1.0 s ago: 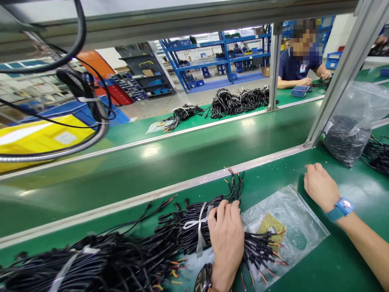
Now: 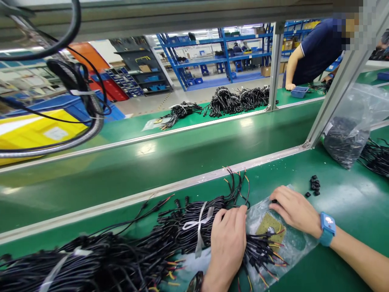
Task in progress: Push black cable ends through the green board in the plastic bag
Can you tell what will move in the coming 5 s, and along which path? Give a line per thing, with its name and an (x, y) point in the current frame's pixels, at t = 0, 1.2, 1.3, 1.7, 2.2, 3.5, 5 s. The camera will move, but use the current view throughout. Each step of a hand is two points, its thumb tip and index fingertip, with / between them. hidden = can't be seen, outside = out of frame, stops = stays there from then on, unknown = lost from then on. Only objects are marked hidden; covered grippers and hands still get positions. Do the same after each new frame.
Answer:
black cable with colored wire ends: (247, 213) (262, 220) (262, 222) (262, 220) (263, 220) (263, 218) (259, 213)
left hand: (241, 215)/(247, 208) (256, 224)/(260, 230) (256, 223)/(259, 231) (256, 219)/(258, 228) (259, 221)/(260, 229) (258, 220)/(258, 230) (251, 219)/(255, 224)
right hand: (272, 205)/(271, 205) (280, 221)/(272, 225) (280, 217)/(271, 220) (277, 220)/(269, 222) (277, 207)/(272, 208) (276, 211)/(272, 211) (275, 204)/(271, 202)

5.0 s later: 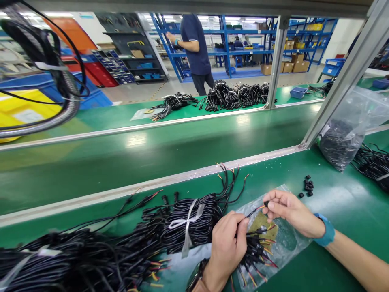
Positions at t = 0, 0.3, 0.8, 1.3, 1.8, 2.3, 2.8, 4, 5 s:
black cable with colored wire ends: (251, 213) (251, 213) (251, 214) (252, 214) (252, 215) (254, 220) (255, 222) (256, 223) (253, 219)
small black plastic connector: (266, 204) (267, 204) (266, 205) (267, 204) (267, 204) (265, 214) (262, 219) (261, 221) (260, 218)
left hand: (243, 219)/(246, 225) (243, 220)/(247, 225) (244, 220)/(247, 226) (245, 220)/(248, 226) (247, 221)/(249, 226) (250, 225)/(254, 225) (251, 226)/(254, 233) (252, 226)/(253, 236) (251, 224)/(254, 227)
right hand: (268, 204)/(264, 202) (268, 206)/(264, 204) (267, 206)/(264, 205) (269, 204)/(265, 203) (267, 205)/(264, 204) (265, 220)/(260, 217) (262, 223)/(259, 224) (262, 224)/(260, 225) (262, 223)/(262, 221)

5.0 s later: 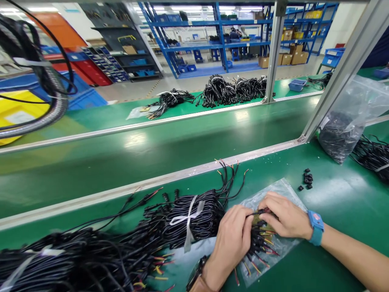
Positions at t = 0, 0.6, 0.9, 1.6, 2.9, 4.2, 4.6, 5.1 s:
small black plastic connector: (261, 212) (260, 217) (259, 217) (258, 219) (257, 219) hidden hidden hidden
small black plastic connector: hidden hidden hidden hidden hidden hidden (294, 185) (278, 187)
left hand: (251, 218)/(255, 221) (251, 219)/(254, 228) (251, 221)/(253, 230) (251, 220)/(253, 229) (249, 218)/(251, 228) (240, 217)/(248, 206) (242, 209)/(245, 207) (250, 218)/(255, 220)
right hand: (263, 216)/(262, 215) (262, 219)/(262, 221) (261, 219)/(261, 221) (258, 222)/(258, 223) (256, 222)/(257, 223) (289, 176)/(296, 183) (298, 185)/(300, 187) (279, 190)/(273, 186)

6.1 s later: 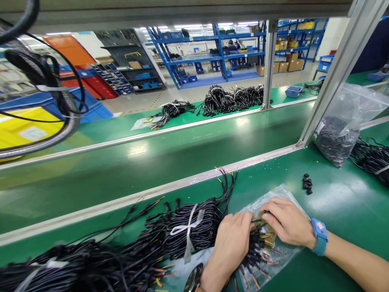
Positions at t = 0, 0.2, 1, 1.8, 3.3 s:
small black plastic connector: (264, 213) (267, 207) (266, 209) (267, 211) (268, 197)
right hand: (265, 216)/(261, 216) (267, 212)/(262, 210) (266, 214)/(261, 212) (265, 215)/(264, 218) (269, 199)/(267, 199)

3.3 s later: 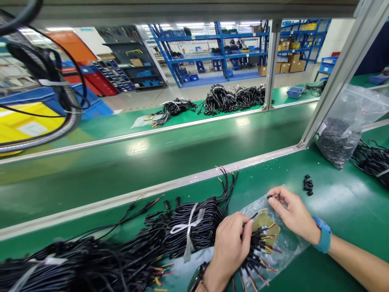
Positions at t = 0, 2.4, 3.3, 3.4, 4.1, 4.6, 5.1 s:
black cable with colored wire ends: (253, 216) (255, 219) (254, 224) (255, 226) (254, 223) (254, 226) (255, 222)
small black plastic connector: (269, 197) (260, 218) (258, 224) (257, 226) (258, 223) (257, 225) (260, 222)
right hand: (270, 199)/(268, 199) (256, 222)/(252, 221) (259, 227)/(257, 230) (256, 229)/(259, 235) (258, 226)/(259, 225) (256, 230)/(260, 233) (256, 227)/(260, 227)

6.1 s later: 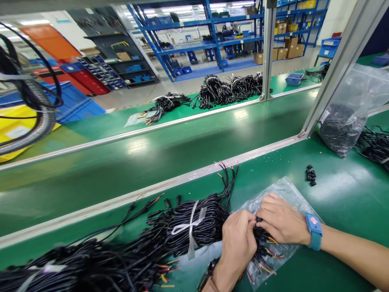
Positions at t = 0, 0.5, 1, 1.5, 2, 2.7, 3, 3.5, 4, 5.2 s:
left hand: (250, 219)/(253, 228) (251, 216)/(255, 218) (252, 217)/(255, 228) (252, 216)/(255, 224) (252, 217)/(257, 221) (251, 218)/(255, 226) (249, 222)/(254, 221) (241, 214)/(242, 213) (244, 211)/(241, 212) (253, 216)/(254, 221)
right hand: (258, 222)/(262, 224) (260, 219)/(260, 219) (259, 221)/(261, 223) (259, 223)/(259, 213) (262, 218)/(260, 218) (259, 221)/(257, 221) (275, 197)/(269, 186) (303, 170)/(305, 171) (306, 167)/(300, 166) (272, 197)/(272, 199)

